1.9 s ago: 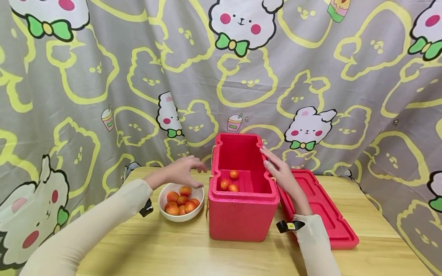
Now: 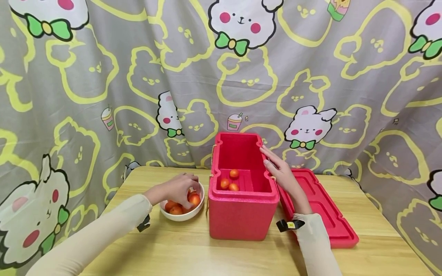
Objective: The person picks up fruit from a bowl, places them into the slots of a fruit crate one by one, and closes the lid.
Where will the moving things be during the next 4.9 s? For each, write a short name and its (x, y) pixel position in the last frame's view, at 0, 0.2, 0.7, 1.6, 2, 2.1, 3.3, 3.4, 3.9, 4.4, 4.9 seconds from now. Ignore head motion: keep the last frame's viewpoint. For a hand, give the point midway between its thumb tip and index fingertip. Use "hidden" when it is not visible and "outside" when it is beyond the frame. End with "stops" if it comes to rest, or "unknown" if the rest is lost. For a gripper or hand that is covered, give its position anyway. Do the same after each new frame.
small red-orange fruit: (195, 199) (195, 197) (194, 193) (194, 173) (196, 164) (196, 161) (214, 144) (217, 144) (225, 149) (228, 154) (228, 159)
left hand: (194, 202) (195, 199) (195, 195) (193, 174) (194, 166) (194, 163) (213, 146) (216, 146) (224, 149) (227, 155) (228, 154)

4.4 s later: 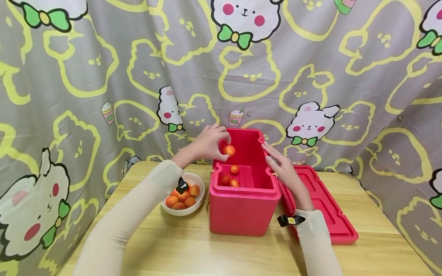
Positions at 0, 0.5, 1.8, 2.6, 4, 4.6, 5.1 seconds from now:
small red-orange fruit: (229, 150) (230, 156) (236, 180) stops
left hand: (229, 151) (230, 151) (211, 141) (196, 177) (195, 190) stops

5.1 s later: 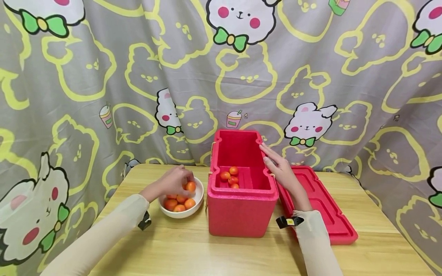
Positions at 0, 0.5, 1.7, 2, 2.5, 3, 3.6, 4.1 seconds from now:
small orange fruit: (191, 186) (189, 178) (193, 156) (197, 151) (204, 144) (212, 140) (222, 146) (229, 154)
left hand: (192, 190) (189, 181) (191, 158) (196, 153) (203, 145) (211, 142) (221, 145) (228, 154)

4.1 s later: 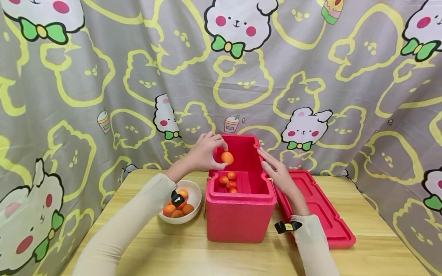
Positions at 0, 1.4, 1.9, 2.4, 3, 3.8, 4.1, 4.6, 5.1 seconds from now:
small orange fruit: (227, 158) (240, 190) stops
small yellow-orange fruit: (182, 194) (182, 194) (182, 194) (182, 194) (182, 194) (184, 191) (184, 191) (187, 191) (187, 182)
left hand: (226, 158) (227, 158) (207, 159) (190, 183) (184, 192) (187, 196) (185, 197) (189, 194) (188, 184)

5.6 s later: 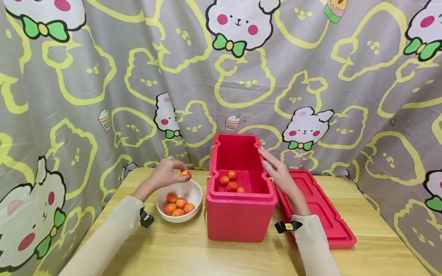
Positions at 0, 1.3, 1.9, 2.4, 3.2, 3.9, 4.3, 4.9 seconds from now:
small yellow-orange fruit: (186, 175) (188, 164) (192, 160) (200, 150) (223, 147) (233, 159) (233, 164) (235, 190)
left hand: (187, 177) (188, 166) (193, 161) (201, 150) (226, 147) (236, 161) (237, 167) (240, 168)

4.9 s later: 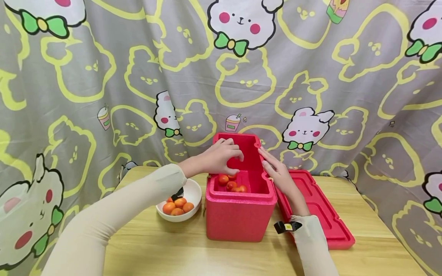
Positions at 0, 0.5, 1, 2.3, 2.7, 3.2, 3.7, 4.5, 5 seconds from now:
small orange fruit: (188, 208) (188, 208) (188, 208) (188, 208) (188, 208) (188, 208) (188, 205) (190, 203) (190, 189)
left hand: (240, 168) (238, 162) (223, 154) (197, 183) (193, 192) (190, 205) (188, 208) (190, 206) (191, 192)

